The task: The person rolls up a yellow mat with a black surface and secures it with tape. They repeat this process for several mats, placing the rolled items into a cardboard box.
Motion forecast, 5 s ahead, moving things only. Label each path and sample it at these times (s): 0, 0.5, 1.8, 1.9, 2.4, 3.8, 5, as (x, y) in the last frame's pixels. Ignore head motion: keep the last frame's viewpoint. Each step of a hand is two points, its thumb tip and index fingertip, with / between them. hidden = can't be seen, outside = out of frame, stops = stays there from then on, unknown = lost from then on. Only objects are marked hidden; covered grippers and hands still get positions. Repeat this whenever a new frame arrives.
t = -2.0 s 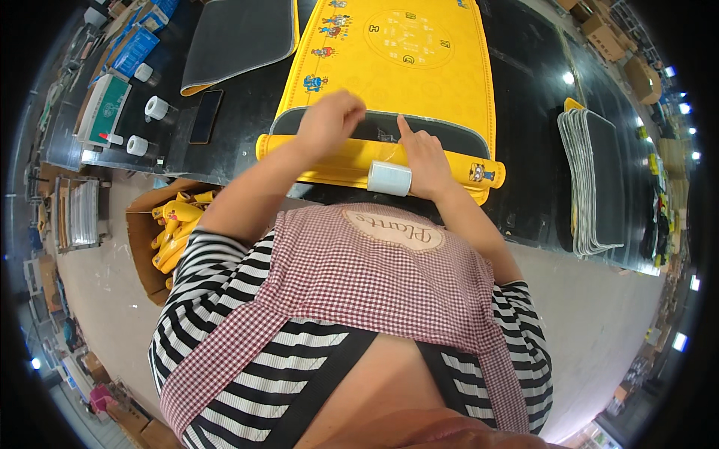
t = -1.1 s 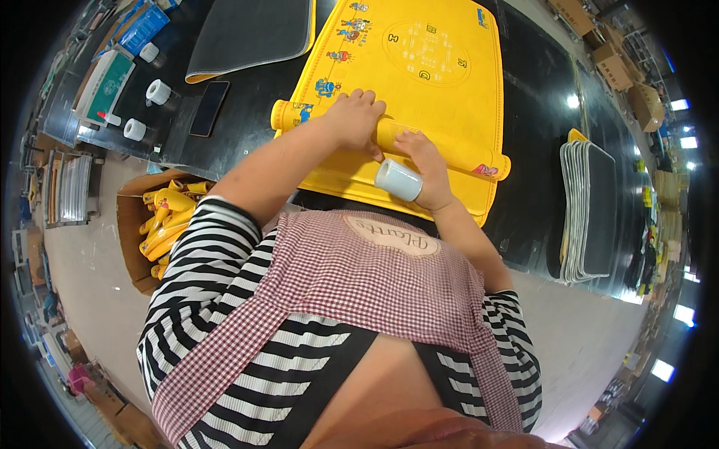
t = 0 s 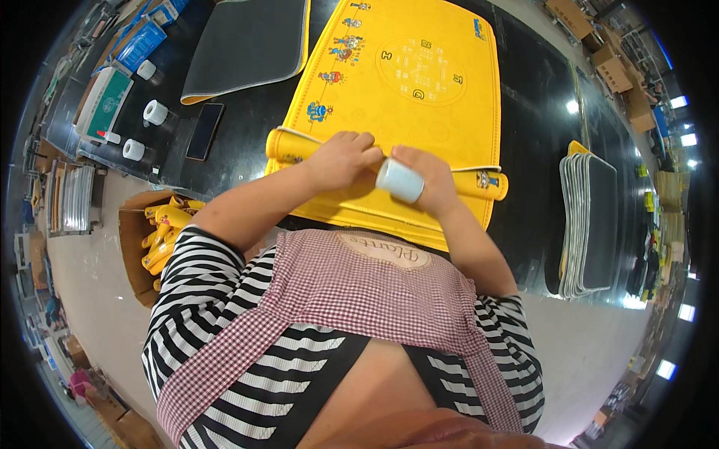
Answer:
yellow mat with black backing: (384, 166) (385, 128) (391, 132) (393, 129) (399, 95) hidden hidden
yellow mat with black backing: (399, 112) (399, 112) (399, 112) (399, 112) (399, 112) (399, 112) (387, 133)
roll of clear tape: (400, 181) (404, 114) (415, 116) (414, 108) (403, 119) (519, 235) hidden
left hand: (370, 174)/(372, 159) (372, 133)/(378, 125) (381, 146)/(388, 124) (382, 149)/(389, 125) (391, 112)/(386, 88) (244, 173)/(237, 166) (297, 158)/(286, 139)
right hand: (396, 179)/(394, 157) (391, 123)/(399, 108) (399, 129)/(406, 107) (401, 120)/(407, 100) (396, 125)/(397, 99) (532, 228)/(524, 235) (448, 112)/(472, 105)

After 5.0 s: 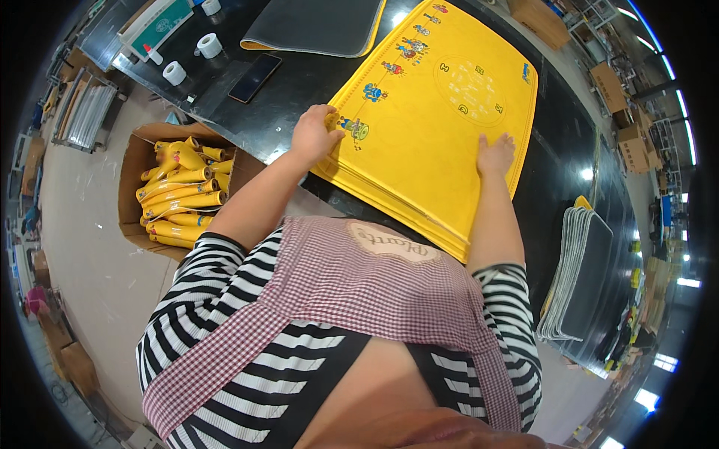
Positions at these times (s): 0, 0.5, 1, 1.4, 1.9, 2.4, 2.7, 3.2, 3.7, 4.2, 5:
yellow mat with black backing: (438, 126) (437, 120) (437, 137) (463, 104) (456, 88) (496, 58) (456, 104) (445, 124) (451, 110) (448, 120) (438, 131)
left hand: (335, 130)/(330, 109) (305, 119)/(309, 111) (337, 125)/(331, 112) (402, 155)/(419, 134) (433, 184)/(434, 170) (395, 21)/(408, 18) (359, 142)/(370, 140) (350, 163)/(358, 159) (390, 123)/(399, 115) (394, 163)/(406, 151) (390, 173)/(394, 171)
right hand: (480, 134)/(502, 135) (372, 128)/(371, 118) (411, 185)/(398, 175) (424, 109)/(417, 109) (398, 1)/outside (564, 138)/(567, 122) (501, 199)/(505, 187) (486, 231)/(491, 219) (470, 189)/(475, 174) (454, 198)/(456, 181) (447, 207)/(443, 200)

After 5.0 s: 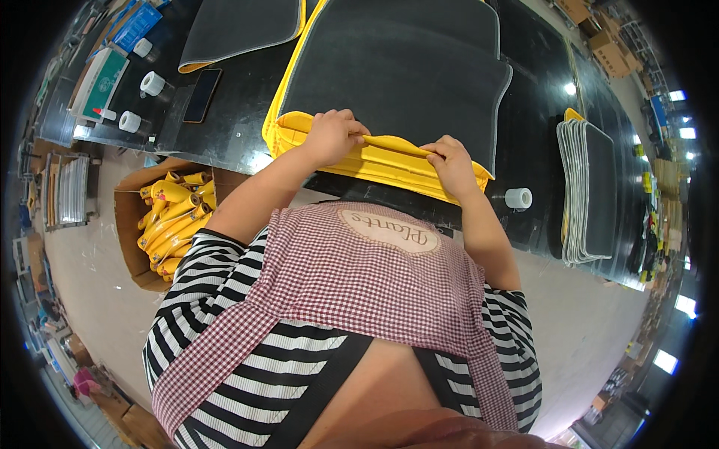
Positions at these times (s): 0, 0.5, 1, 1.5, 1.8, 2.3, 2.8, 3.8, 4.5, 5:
yellow mat with black backing: (393, 81) (394, 76) (395, 75) (394, 72) (394, 73) (394, 73) (395, 71) (392, 63) (408, 45) (396, 72)
left hand: (361, 139)/(365, 135) (362, 127)/(360, 124) (361, 127)/(343, 121) (358, 128)/(339, 122) (351, 123)/(341, 119) (330, 122)/(334, 118) (331, 117)/(320, 113) (356, 128)/(343, 91) (374, 69)/(366, 61) (344, 131)/(339, 115)
right hand: (431, 155)/(424, 150) (429, 148)/(426, 145) (431, 147)/(448, 147) (434, 148)/(447, 148) (440, 148)/(445, 148) (458, 156)/(448, 149) (460, 155)/(467, 153) (450, 153)/(462, 126) (458, 98)/(461, 92) (443, 154)/(447, 147)

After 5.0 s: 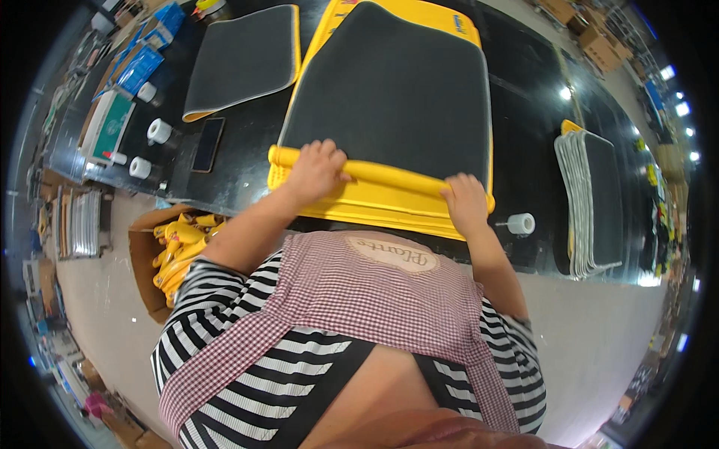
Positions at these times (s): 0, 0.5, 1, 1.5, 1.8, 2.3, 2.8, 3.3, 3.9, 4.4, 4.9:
yellow mat with black backing: (391, 112) (380, 115) (384, 109) (396, 98) (382, 143) (378, 146) (374, 147) (383, 109) (397, 116) (386, 159) (379, 155)
left hand: (346, 176)/(340, 161) (363, 158)/(353, 137) (376, 153)/(363, 115) (381, 129)/(369, 106) (363, 182)/(355, 159) (283, 168)/(276, 157) (323, 189)/(325, 164) (391, 101)/(383, 84) (383, 136)/(384, 111) (288, 142)/(282, 138) (286, 156)/(280, 146)
right hand: (444, 189)/(447, 182) (449, 174)/(457, 175) (443, 153)/(448, 132) (430, 133)/(441, 121) (425, 194)/(436, 176) (473, 205)/(480, 190) (474, 189)/(479, 171) (428, 141)/(431, 117) (422, 146)/(433, 124) (465, 191)/(488, 177) (467, 193)/(488, 177)

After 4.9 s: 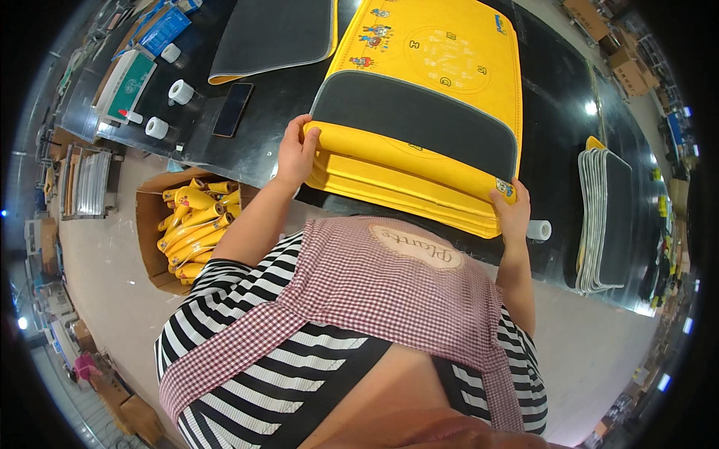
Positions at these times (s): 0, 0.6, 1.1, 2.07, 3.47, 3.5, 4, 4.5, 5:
yellow mat with black backing: (410, 140) (433, 119) (425, 117) (416, 156) (412, 159) (413, 159) (414, 146) (418, 129) (427, 100)
roll of clear tape: (539, 230) (539, 230) (537, 231) (443, 154) (407, 182) (407, 184) (414, 165) (430, 155) (438, 71)
left hand: (315, 129)/(309, 118) (436, 145)/(445, 112) (435, 141)/(441, 114) (426, 166)/(433, 129) (388, 176)/(399, 151) (388, 174)/(399, 150) (388, 167)/(404, 131) (403, 139)/(406, 109) (408, 108)/(418, 84)
right hand: (491, 191)/(512, 178) (537, 131)/(547, 123) (543, 226)/(541, 217) (437, 147)/(435, 147) (425, 178)/(436, 131) (425, 178)/(436, 131) (426, 154)/(436, 113) (422, 160)/(423, 126) (427, 81)/(431, 76)

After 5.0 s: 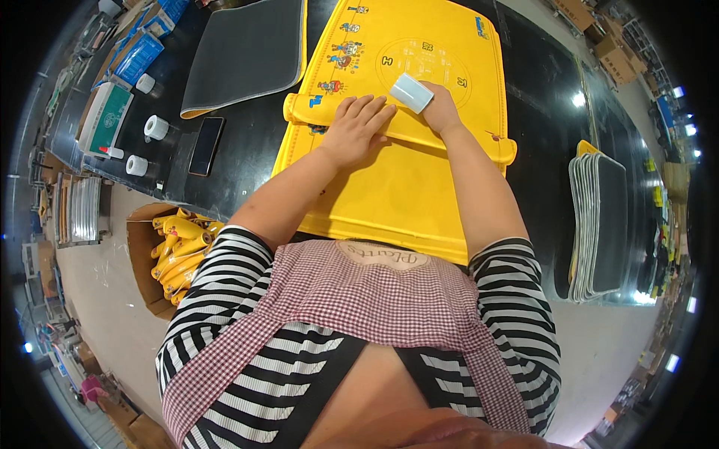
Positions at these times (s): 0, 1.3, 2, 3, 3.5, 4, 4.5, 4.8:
yellow mat with black backing: (402, 123) (403, 106) (391, 183) (364, 81) (150, 237) (179, 259) stops
yellow mat with black backing: (399, 157) (399, 157) (399, 157) (399, 157) (399, 157) (399, 157) (371, 157) (393, 148)
roll of clear tape: (411, 93) (412, 76) (399, 239) (468, 204) (521, 251) (525, 242) stops
left hand: (382, 132)/(391, 107) (388, 123)/(394, 96) (375, 187)/(373, 162) (373, 96)/(350, 81) (162, 224)/(139, 244) (269, 199)/(262, 188) (303, 174)/(289, 156) (337, 167)/(338, 149)
right hand: (403, 101)/(407, 93) (404, 89)/(409, 71) (396, 224)/(395, 191) (464, 201)/(463, 183) (531, 248)/(526, 244) (543, 226)/(552, 220) (399, 198)/(400, 187) (357, 141)/(358, 141)

